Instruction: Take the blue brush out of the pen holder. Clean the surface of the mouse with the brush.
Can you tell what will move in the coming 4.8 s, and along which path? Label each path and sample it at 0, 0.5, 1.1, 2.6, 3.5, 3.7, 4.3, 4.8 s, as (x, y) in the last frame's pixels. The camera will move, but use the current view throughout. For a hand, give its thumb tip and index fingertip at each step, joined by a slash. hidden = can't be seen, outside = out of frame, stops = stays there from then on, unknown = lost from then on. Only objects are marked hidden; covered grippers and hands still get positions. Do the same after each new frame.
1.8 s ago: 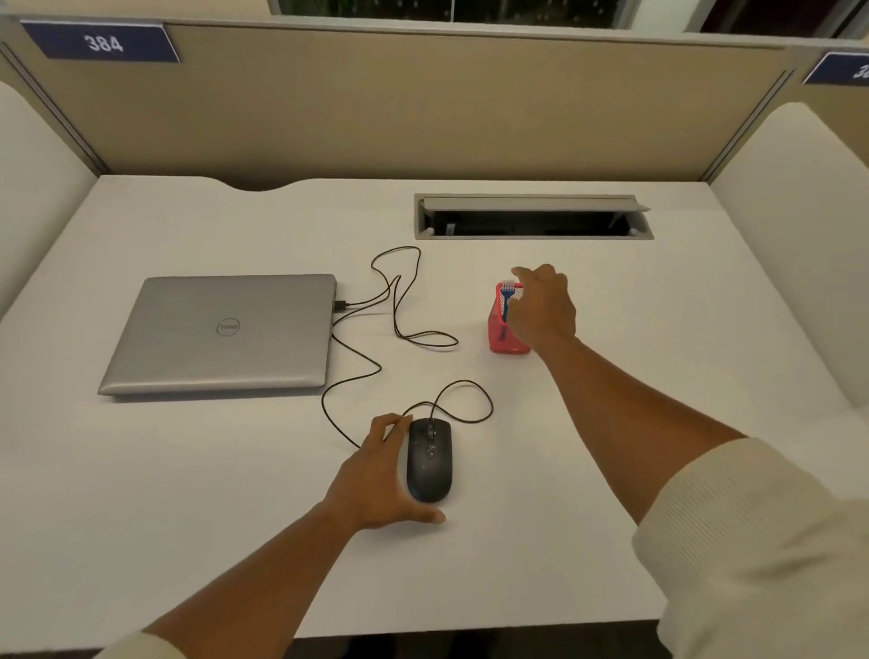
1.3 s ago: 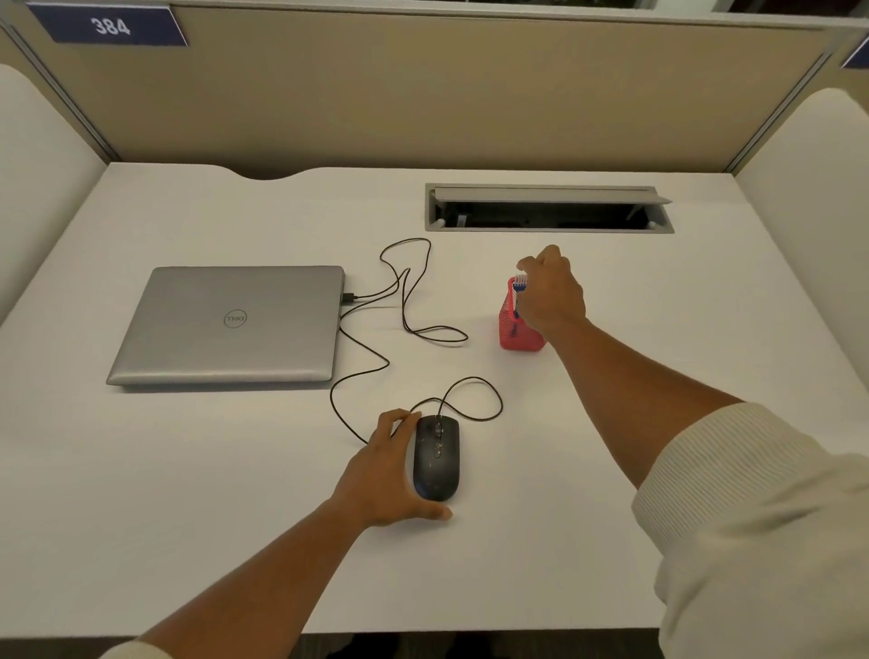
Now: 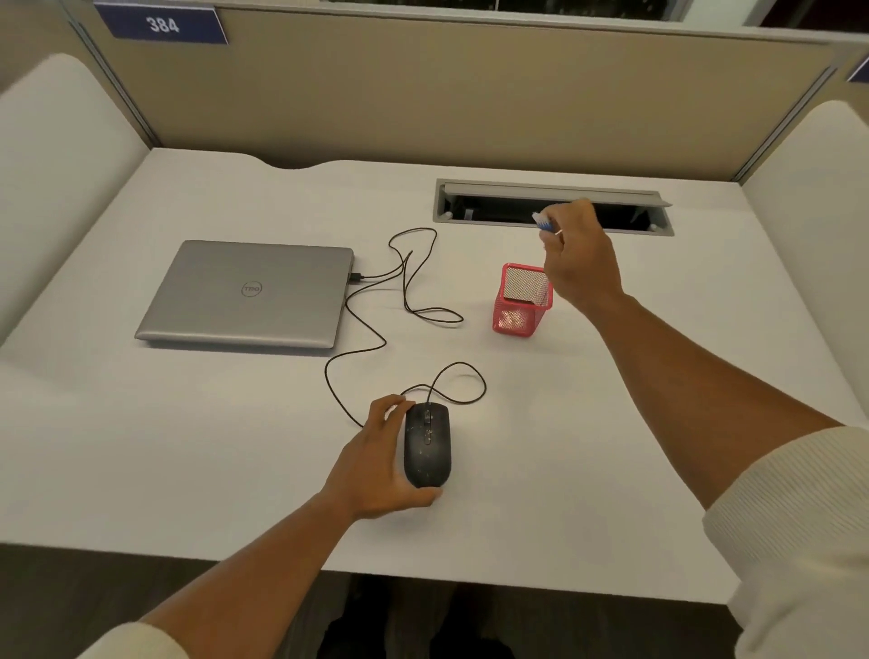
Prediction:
black wired computer mouse: (428, 444) (427, 487) (377, 600) outside outside outside outside outside
small blue brush: (547, 226) (507, 351) (423, 577) outside outside outside outside outside
left hand: (446, 498)/(418, 405) (447, 551)/(413, 441) outside/(370, 546) outside outside outside outside outside
right hand: (549, 230)/(547, 225) (517, 351)/(516, 347) (432, 534)/(458, 519) outside outside outside outside outside

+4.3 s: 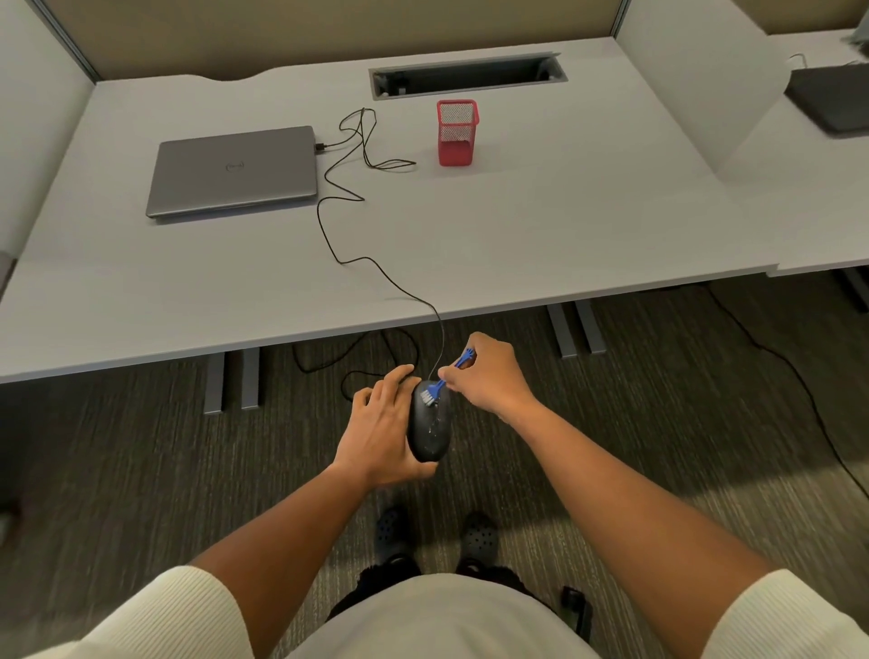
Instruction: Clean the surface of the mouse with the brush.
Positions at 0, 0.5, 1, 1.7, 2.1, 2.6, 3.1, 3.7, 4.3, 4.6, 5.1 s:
small blue brush: (447, 378) (452, 381) (456, 394) (445, 416) (456, 398) (470, 379) (474, 371) (469, 377) (469, 376) (480, 374) (462, 391)
right hand: (442, 369)/(460, 365) (443, 384)/(459, 372) (453, 393)/(466, 382) (439, 419)/(455, 402) (449, 401)/(468, 387) (463, 378)/(477, 372) (470, 368)/(487, 365) (471, 373)/(483, 366) (463, 373)/(479, 367) (475, 370)/(486, 367) (457, 390)/(471, 382)

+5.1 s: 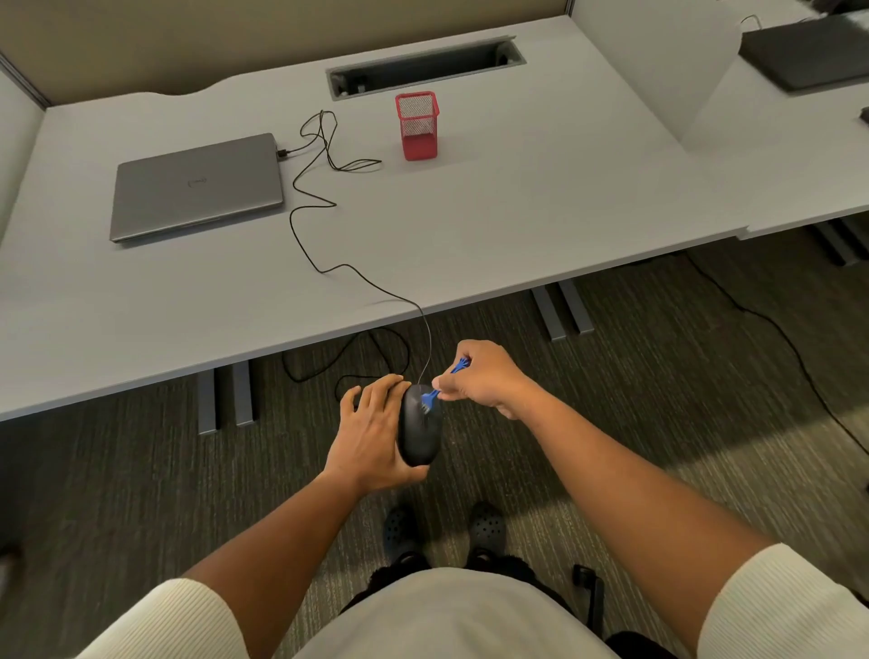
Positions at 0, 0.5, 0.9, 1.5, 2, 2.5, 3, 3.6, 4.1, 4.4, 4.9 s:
small blue brush: (444, 385) (441, 378) (446, 372) (433, 375) (437, 381) (439, 366) (439, 381) (443, 360) (429, 371) (436, 368) (445, 361)
right hand: (439, 384)/(452, 374) (440, 378)/(456, 369) (448, 370)/(459, 362) (432, 377)/(448, 367) (432, 383)/(444, 376) (431, 368)/(441, 366) (434, 386)/(445, 375) (435, 362)/(449, 357) (419, 375)/(435, 369) (428, 370)/(444, 366) (442, 362)/(457, 355)

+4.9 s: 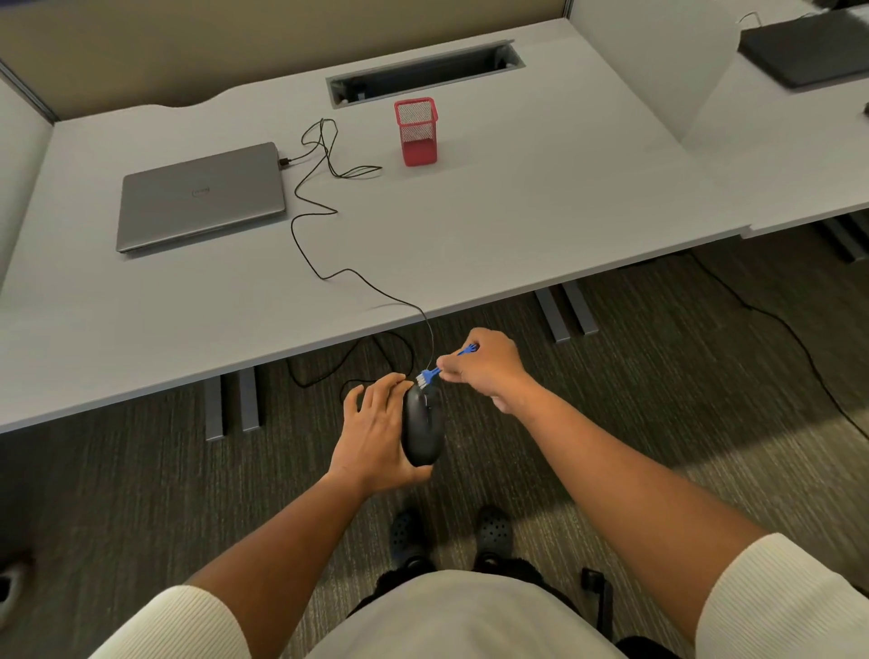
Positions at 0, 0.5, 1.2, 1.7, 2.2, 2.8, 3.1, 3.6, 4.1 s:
small blue brush: (445, 365) (449, 365) (455, 368) (441, 391) (447, 395) (454, 406) (448, 402) (459, 398) (458, 433)
left hand: (438, 461)/(408, 384) (441, 463)/(410, 385) (439, 467)/(405, 388) (437, 470)/(407, 391) (437, 472)/(407, 393) (445, 472)/(413, 397) stops
right hand: (443, 366)/(458, 359) (446, 366)/(459, 360) (448, 371)/(462, 364) (440, 398)/(453, 380) (448, 399)/(457, 385) (450, 410)/(460, 395) (448, 402)/(458, 394) (454, 401)/(465, 391) (461, 436)/(468, 418)

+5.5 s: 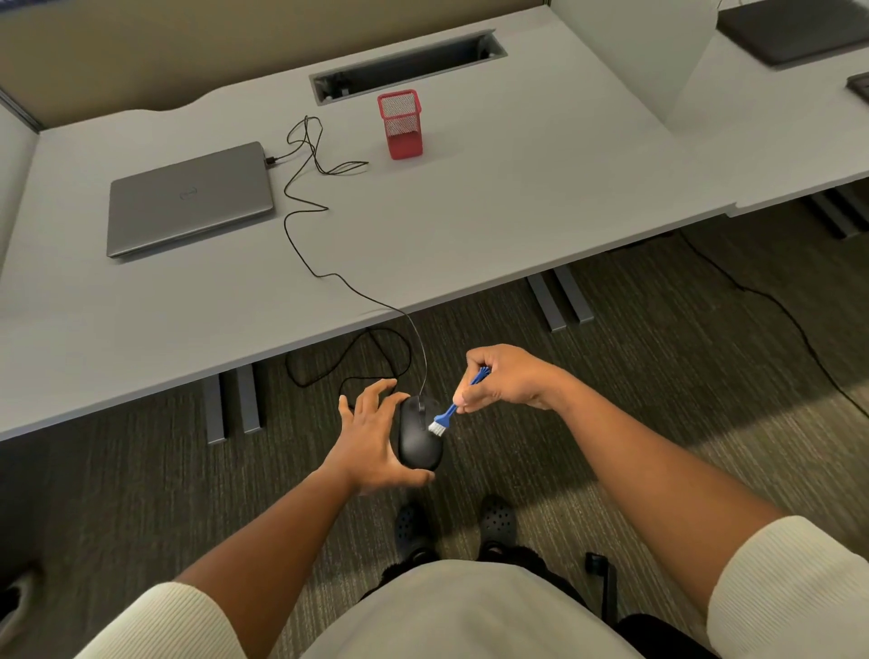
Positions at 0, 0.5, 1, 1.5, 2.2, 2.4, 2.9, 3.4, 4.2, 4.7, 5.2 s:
black wired computer mouse: (420, 435) (422, 428) (427, 423) (428, 421) (423, 423) (425, 418) (420, 413) stops
small blue brush: (459, 401) (446, 371) (457, 363) (439, 368) (440, 377) (452, 360) (434, 364) (445, 360) (456, 345) (442, 353) (441, 374)
left hand: (432, 472)/(408, 393) (434, 468)/(414, 385) (436, 467)/(419, 382) (442, 460)/(415, 377) (438, 461)/(408, 382) (442, 457)/(411, 379) (438, 451)/(405, 374) (440, 444)/(408, 370) (439, 440)/(410, 367) (437, 443)/(409, 368) (433, 446)/(405, 368)
right hand: (462, 405)/(469, 388) (444, 372)/(458, 362) (459, 361)/(464, 355) (433, 369)/(447, 360) (437, 381)/(452, 368) (447, 361)/(457, 356) (433, 367)/(445, 357) (451, 359)/(456, 351) (461, 345)/(463, 340) (444, 356)/(453, 346) (441, 379)/(452, 364)

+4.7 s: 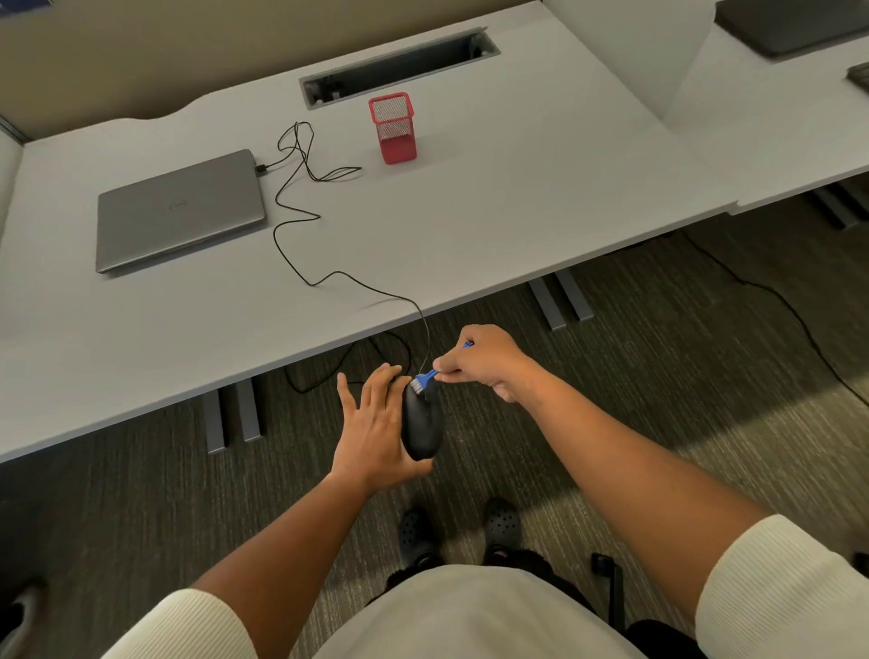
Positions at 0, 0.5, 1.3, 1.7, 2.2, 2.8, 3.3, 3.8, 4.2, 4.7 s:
small blue brush: (441, 367) (441, 389) (439, 396) (439, 384) (443, 378) (444, 381) (464, 375) (442, 385) (461, 376) (459, 380)
left hand: (438, 459)/(407, 381) (434, 462)/(404, 382) (434, 467)/(402, 387) (435, 470)/(404, 390) (435, 469)/(404, 389) (429, 472)/(399, 390) (429, 468)/(396, 387) (429, 465)/(396, 387) (430, 460)/(389, 389) (428, 461)/(387, 392)
right hand: (443, 369)/(453, 360) (441, 394)/(452, 379) (436, 401)/(443, 392) (437, 388)/(445, 383) (438, 381)/(448, 377) (443, 383)/(456, 375) (461, 372)/(470, 370) (440, 388)/(452, 380) (458, 379)/(471, 371) (457, 384)/(471, 374)

